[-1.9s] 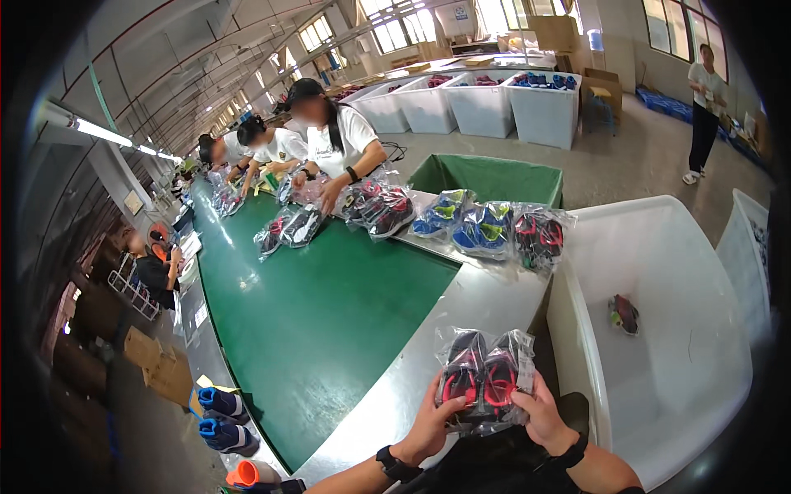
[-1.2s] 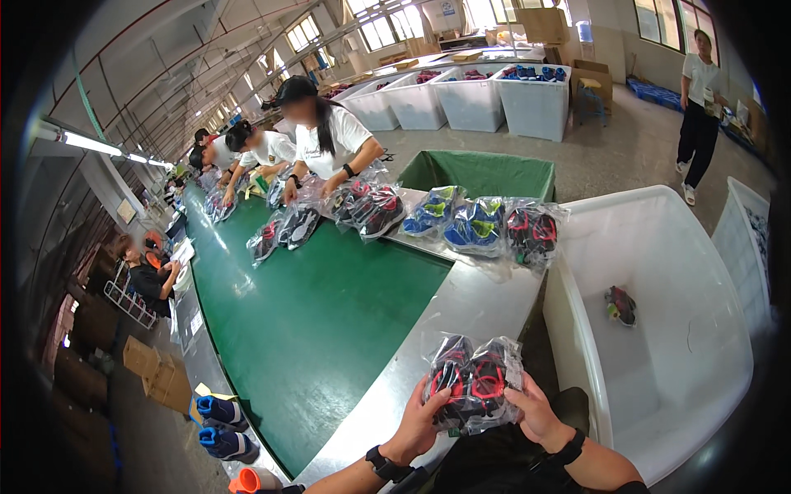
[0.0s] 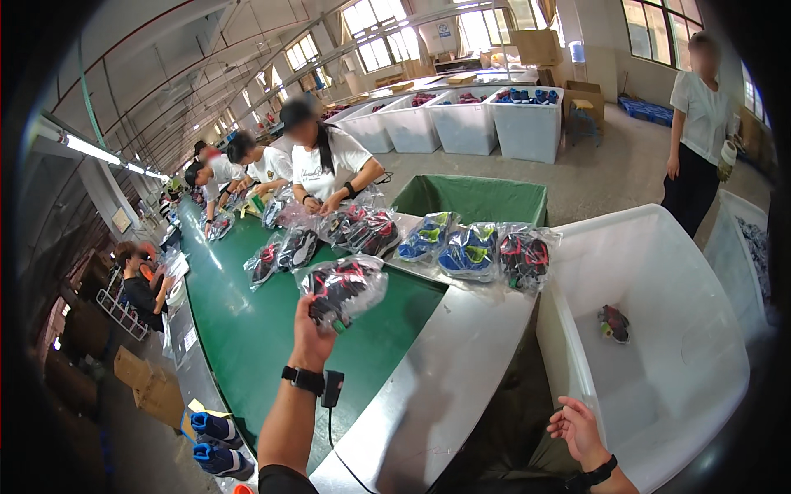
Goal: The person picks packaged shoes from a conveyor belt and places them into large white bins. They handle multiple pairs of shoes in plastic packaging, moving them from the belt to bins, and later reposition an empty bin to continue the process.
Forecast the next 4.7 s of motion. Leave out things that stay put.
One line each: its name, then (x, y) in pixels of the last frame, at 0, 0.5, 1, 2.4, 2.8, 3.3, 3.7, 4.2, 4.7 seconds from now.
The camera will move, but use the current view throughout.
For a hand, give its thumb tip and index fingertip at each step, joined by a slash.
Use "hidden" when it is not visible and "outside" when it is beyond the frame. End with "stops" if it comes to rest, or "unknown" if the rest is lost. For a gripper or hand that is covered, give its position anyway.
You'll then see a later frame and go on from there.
bagged pair of black and red shoes: (342, 291) (365, 229) (376, 226) stops
bagged pair of black and red shoes: (524, 257) (524, 257) (524, 257) (548, 389) (541, 391) (542, 391) (539, 391) (539, 389) (540, 400)
left hand: (310, 292)/(324, 287) (338, 233)/(346, 231) (370, 239)/(362, 239) (519, 408)/(540, 400) (511, 404)/(543, 398) (521, 413)/(541, 403) (527, 426)/(541, 406) (522, 423)/(537, 397) (508, 398)/(531, 395)
right hand: (567, 410)/(561, 400) (558, 443)/(561, 431) (548, 448)/(551, 440) (594, 393)/(574, 384) (582, 393)/(561, 386) (583, 396)/(565, 391) (584, 394)/(567, 392) (584, 396)/(567, 384) (569, 402)/(563, 391)

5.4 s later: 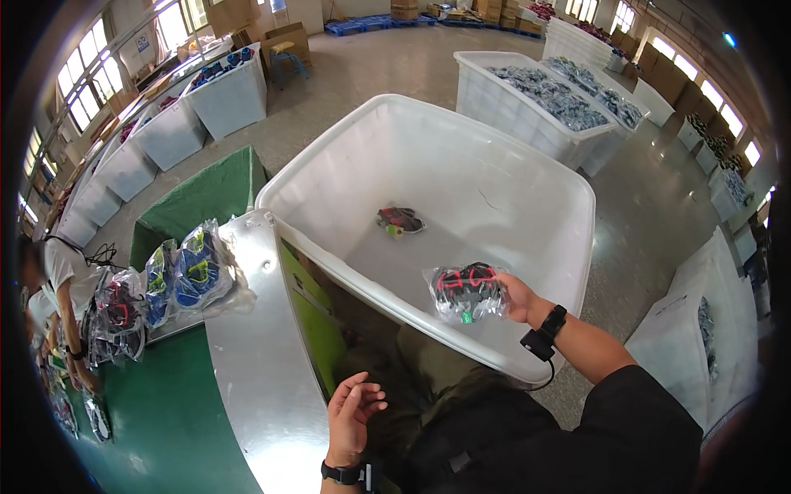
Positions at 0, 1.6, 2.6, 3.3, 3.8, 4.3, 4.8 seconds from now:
bagged pair of black and red shoes: (467, 291) (460, 246) (429, 238) stops
left hand: (355, 387)/(365, 376) (359, 385)/(366, 372) (378, 367)/(384, 357) unknown
right hand: (492, 279)/(480, 284) (487, 250)/(492, 237) (405, 301)/(400, 271) stops

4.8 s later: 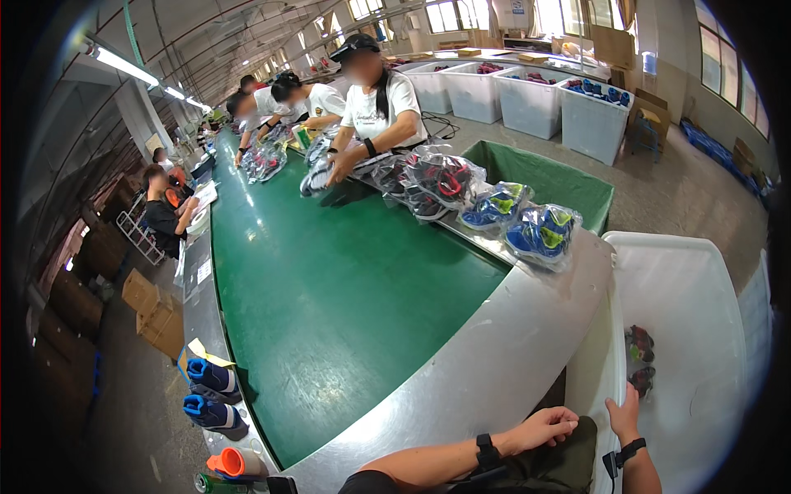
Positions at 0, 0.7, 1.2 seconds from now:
left hand: (574, 423)/(577, 424) (563, 423)/(569, 421) (548, 413)/(556, 407)
right hand: (609, 403)/(626, 383) (603, 403)/(623, 384) (627, 396)/(624, 404)

